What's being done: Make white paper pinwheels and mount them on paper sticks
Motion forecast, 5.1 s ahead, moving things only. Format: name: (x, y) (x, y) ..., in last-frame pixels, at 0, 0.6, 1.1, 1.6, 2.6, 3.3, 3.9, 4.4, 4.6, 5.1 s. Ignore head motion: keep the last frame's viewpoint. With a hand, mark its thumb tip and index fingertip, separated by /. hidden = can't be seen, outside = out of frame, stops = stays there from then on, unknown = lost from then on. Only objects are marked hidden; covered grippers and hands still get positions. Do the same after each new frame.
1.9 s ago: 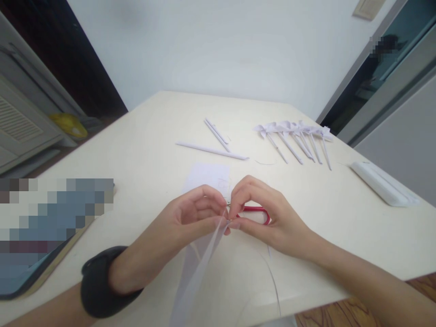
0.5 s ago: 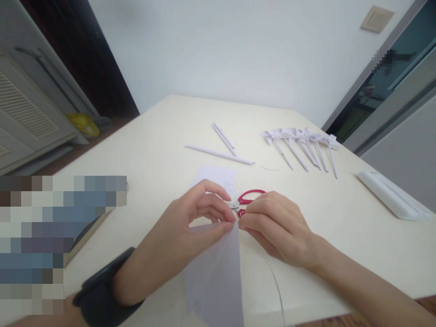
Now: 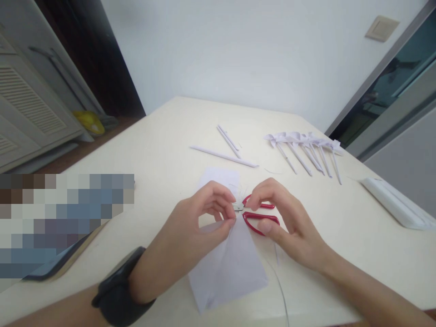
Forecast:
white paper square with diagonal slits: (225, 263) (234, 267) (241, 262) (242, 273) (242, 270) (233, 288) (234, 283) (231, 274) (225, 267) (200, 249)
left hand: (231, 219)/(235, 205) (236, 222)/(240, 208) (243, 217)/(239, 205) (245, 226)/(242, 211) (249, 233)/(243, 206) (249, 238)/(245, 213) (248, 230)/(246, 212) (244, 226)/(245, 215) (242, 218)/(242, 214) (236, 211)/(237, 213)
right hand: (251, 229)/(246, 218) (244, 226)/(242, 221) (249, 225)/(246, 222) (246, 232)/(244, 230) (247, 238)/(251, 231) (249, 237)/(247, 233) (245, 236)/(248, 236) (245, 226)/(246, 227) (257, 215)/(251, 211) (256, 217)/(260, 211)

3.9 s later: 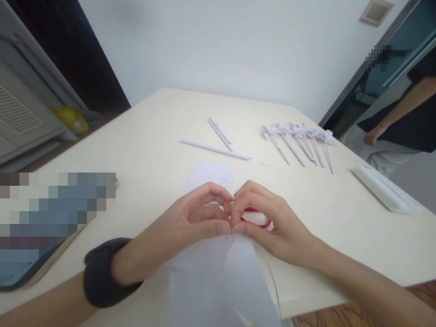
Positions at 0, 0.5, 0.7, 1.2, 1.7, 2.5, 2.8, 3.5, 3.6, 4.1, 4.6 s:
white paper square with diagonal slits: (221, 280) (218, 271) (212, 263) (184, 248) (195, 241) (197, 241) (195, 243) (198, 243) (199, 243) (203, 233) (199, 242)
red-handled scissors: (246, 211) (246, 211) (246, 211) (239, 196) (237, 202) (235, 207) (235, 205) (236, 206) stops
left hand: (236, 224)/(235, 205) (233, 220)/(234, 209) (231, 212)/(231, 208) (224, 205)/(224, 207) (221, 208)/(221, 211) (222, 212)/(220, 209) (219, 211)/(217, 208) (219, 212)/(219, 206) (219, 211)/(219, 206) (222, 205)/(224, 204) (218, 213)/(218, 209)
right hand: (234, 230)/(237, 231) (234, 220)/(235, 221) (247, 208)/(241, 205) (248, 210)/(251, 204) (229, 231)/(245, 200) (232, 223)/(241, 200) (234, 219)/(242, 199) (246, 221)/(243, 199) (245, 222)/(243, 200) (244, 222)/(246, 208) (232, 227)/(242, 205)

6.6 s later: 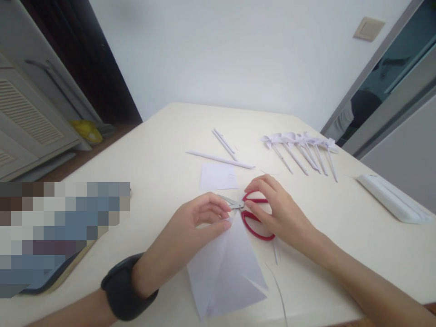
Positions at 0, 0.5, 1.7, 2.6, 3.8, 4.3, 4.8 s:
white paper square with diagonal slits: (225, 268) (228, 265) (230, 228) (232, 232) (235, 246) (238, 261) (245, 270)
left hand: (231, 220)/(229, 214) (229, 219)/(228, 210) (230, 217)/(234, 212) (231, 215)/(233, 206) (229, 218)/(233, 223) (234, 224)/(236, 240) (235, 223)/(239, 237)
right hand: (252, 205)/(247, 201) (237, 226)/(233, 217) (247, 207)/(244, 203) (250, 207)/(249, 212) (240, 222)/(237, 219) (242, 224)/(237, 224) (247, 222)/(236, 223)

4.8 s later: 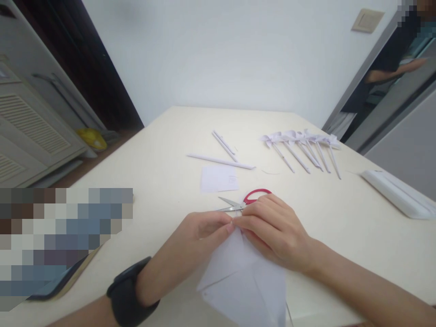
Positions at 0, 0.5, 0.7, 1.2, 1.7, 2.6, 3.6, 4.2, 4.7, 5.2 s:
white paper square with diagonal slits: (247, 272) (241, 262) (242, 270) (240, 271) (236, 270) (237, 263) (252, 259) (229, 289) (228, 289) (229, 277)
left hand: (235, 225)/(240, 239) (236, 225)/(241, 238) (236, 230)/(239, 245) (239, 231)/(243, 242) (235, 231)/(239, 240) (235, 230)/(241, 235) (237, 238)/(236, 250) (248, 248)/(244, 249) (242, 243)/(236, 236) (234, 232)/(233, 239)
right hand: (247, 224)/(237, 225) (243, 225)/(237, 223) (240, 229)/(240, 229) (237, 231)/(242, 232) (239, 228)/(244, 232) (242, 224)/(242, 226) (255, 209)/(254, 209) (243, 248)/(241, 246) (242, 251)/(242, 249) (245, 233)/(247, 236)

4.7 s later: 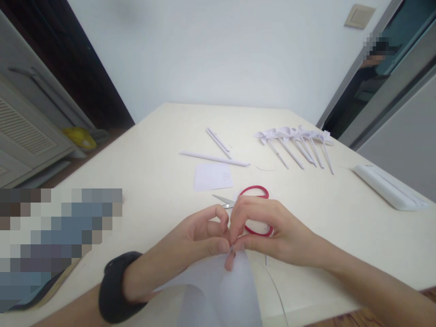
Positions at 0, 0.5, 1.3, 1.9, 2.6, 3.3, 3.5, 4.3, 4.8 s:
white paper square with diagonal slits: (219, 289) (221, 276) (186, 268) (194, 255) (198, 250) (197, 250) (197, 249) (221, 255) (218, 237)
red-handled scissors: (238, 203) (238, 203) (238, 206) (238, 201) (231, 211) (241, 210) (244, 192) (238, 215) (267, 232)
left hand: (234, 241)/(229, 234) (227, 231)/(226, 237) (222, 218)/(221, 223) (217, 219)/(219, 222) (219, 218)/(215, 212) (216, 213)/(215, 216) (217, 211)/(215, 217) (224, 218)/(220, 217) (213, 201)/(209, 203)
right hand: (234, 249)/(235, 248) (238, 231)/(240, 234) (252, 212)/(250, 205) (237, 224)/(247, 207) (237, 230)/(237, 208) (246, 225)/(254, 215) (246, 205)/(252, 200) (254, 214)/(244, 209) (242, 212)/(240, 217)

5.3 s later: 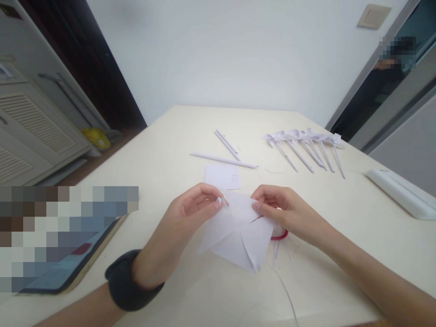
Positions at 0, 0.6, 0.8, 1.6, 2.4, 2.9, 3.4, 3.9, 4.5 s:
white paper square with diagonal slits: (238, 229) (240, 231) (243, 226) (247, 234) (247, 234) (240, 221) (240, 223) stops
left hand: (226, 202)/(223, 202) (229, 203)/(229, 211) (245, 222)/(244, 210) (248, 243)/(259, 232) (241, 231)/(253, 215) (236, 218)/(225, 233) (235, 221)/(221, 238) (239, 227)/(247, 209) (244, 227)/(251, 210)
right hand: (255, 205)/(257, 213) (255, 203)/(258, 211) (256, 203)/(257, 211) (255, 208)/(256, 215) (258, 205)/(257, 213) (252, 220)/(248, 191) (247, 224)/(243, 200) (246, 226)/(242, 201) (246, 229)/(242, 205)

